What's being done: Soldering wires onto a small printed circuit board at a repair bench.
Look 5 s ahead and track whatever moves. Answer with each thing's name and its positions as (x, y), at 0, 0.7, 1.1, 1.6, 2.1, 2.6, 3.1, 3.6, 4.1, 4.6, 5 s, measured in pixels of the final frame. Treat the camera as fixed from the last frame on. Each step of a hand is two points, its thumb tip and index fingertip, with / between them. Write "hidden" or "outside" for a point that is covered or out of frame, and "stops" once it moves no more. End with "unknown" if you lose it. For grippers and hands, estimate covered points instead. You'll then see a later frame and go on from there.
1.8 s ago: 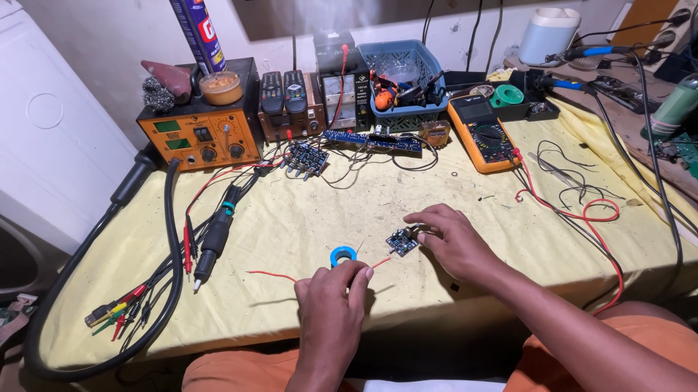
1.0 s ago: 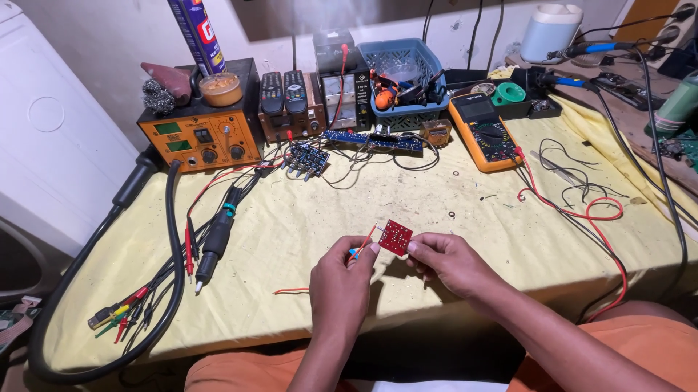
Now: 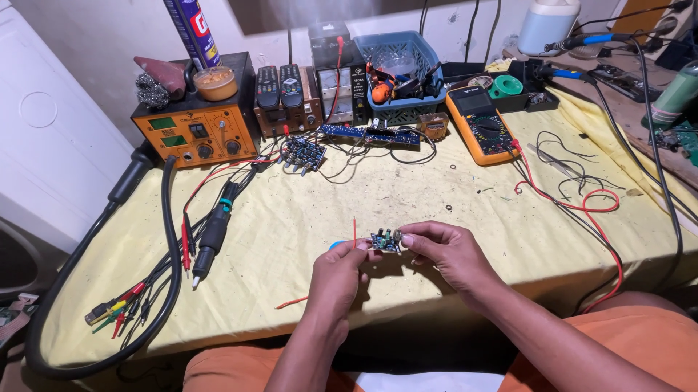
left hand: (365, 245)/(375, 244) (376, 261)/(374, 251) (378, 264)/(374, 256) (378, 264)/(375, 258) (378, 263)/(376, 261) (377, 258)/(376, 261) (375, 259)/(375, 260) (375, 264)/(376, 262) stops

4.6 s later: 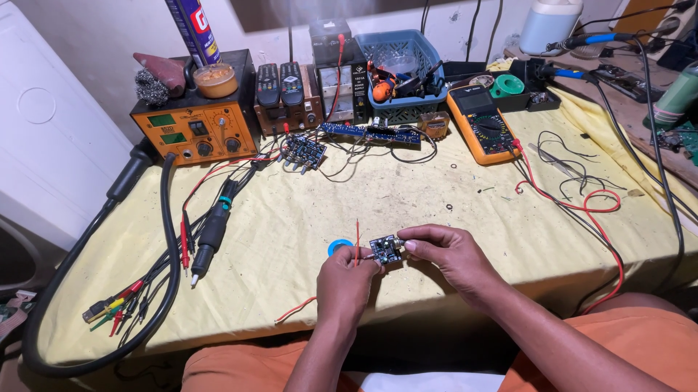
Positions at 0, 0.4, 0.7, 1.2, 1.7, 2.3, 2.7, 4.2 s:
left hand: (377, 266)/(375, 262) (376, 266)/(375, 261) (376, 266)/(376, 261) (377, 265)/(376, 262) (369, 255)/(377, 261) (367, 256)/(378, 263) (368, 257)/(379, 263) (374, 263)/(381, 277)

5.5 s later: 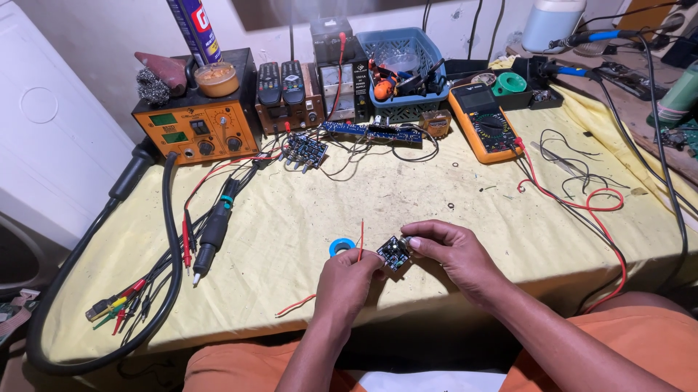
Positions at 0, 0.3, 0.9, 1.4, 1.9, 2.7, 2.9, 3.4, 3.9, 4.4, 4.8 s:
small square circuit board with knob shaft: (394, 253) (394, 253) (394, 253) (394, 253) (394, 254) (411, 229) (412, 233) (411, 238) stops
left hand: (378, 264)/(383, 274) (378, 262)/(384, 273) (378, 264)/(382, 275) (378, 265)/(383, 277) (380, 267)/(383, 278) (372, 249)/(383, 265) (371, 249)/(384, 263) (373, 250)/(383, 266) (377, 254)/(384, 268) stops
right hand: (411, 243)/(403, 230) (411, 243)/(403, 230) (411, 243)/(403, 231) (411, 243)/(403, 232) (411, 243)/(404, 232) (427, 222)/(423, 213) (428, 225)/(423, 215) (425, 229)/(419, 220) stops

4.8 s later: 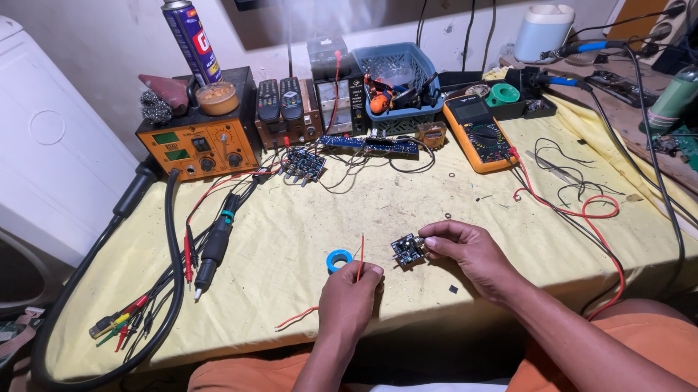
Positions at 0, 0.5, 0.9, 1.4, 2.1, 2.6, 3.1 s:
short red wire: (338, 295) (333, 271) (305, 238) (305, 243) stops
left hand: (376, 270)/(381, 285) (365, 241)/(377, 249) (333, 233)/(342, 230) (344, 237)/(350, 235) (342, 242)/(353, 241) (338, 238)/(347, 238) (337, 243)/(349, 242)

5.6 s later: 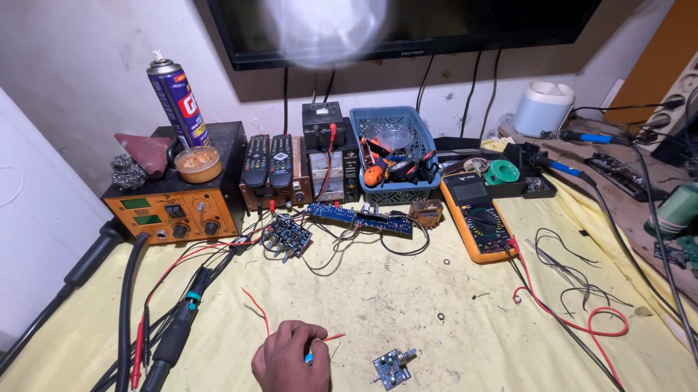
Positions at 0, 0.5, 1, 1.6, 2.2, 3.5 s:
potentiometer with attached wires: hidden hidden outside outside (408, 390) (367, 375)
left hand: (316, 345)/(327, 341) (313, 343)/(325, 339) (304, 342)/(310, 333) outside outside/(400, 373) outside/(363, 367)

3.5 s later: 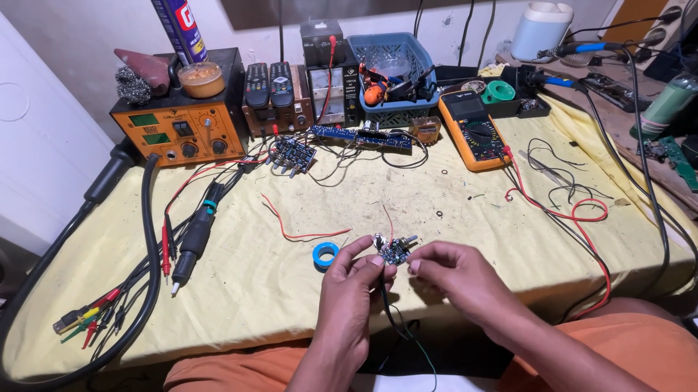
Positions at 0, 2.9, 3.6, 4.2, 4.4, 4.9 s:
small square circuit board with knob shaft: (395, 253) (432, 234) stops
potentiometer with attached wires: (378, 243) (378, 265) (385, 247) stops
blue-handled soldering iron: (587, 48) (605, 49) (526, 213) (493, 256) (490, 258) (488, 261)
left hand: (380, 260)/(374, 239) (366, 276)/(367, 271) (374, 256)/(377, 253) (375, 256)/(379, 256) stops
right hand: (410, 265)/(406, 266) (606, 44)/(602, 50) (513, 204)/(490, 200) (469, 252)/(459, 245) (466, 254)/(457, 247) (464, 259)/(454, 250)

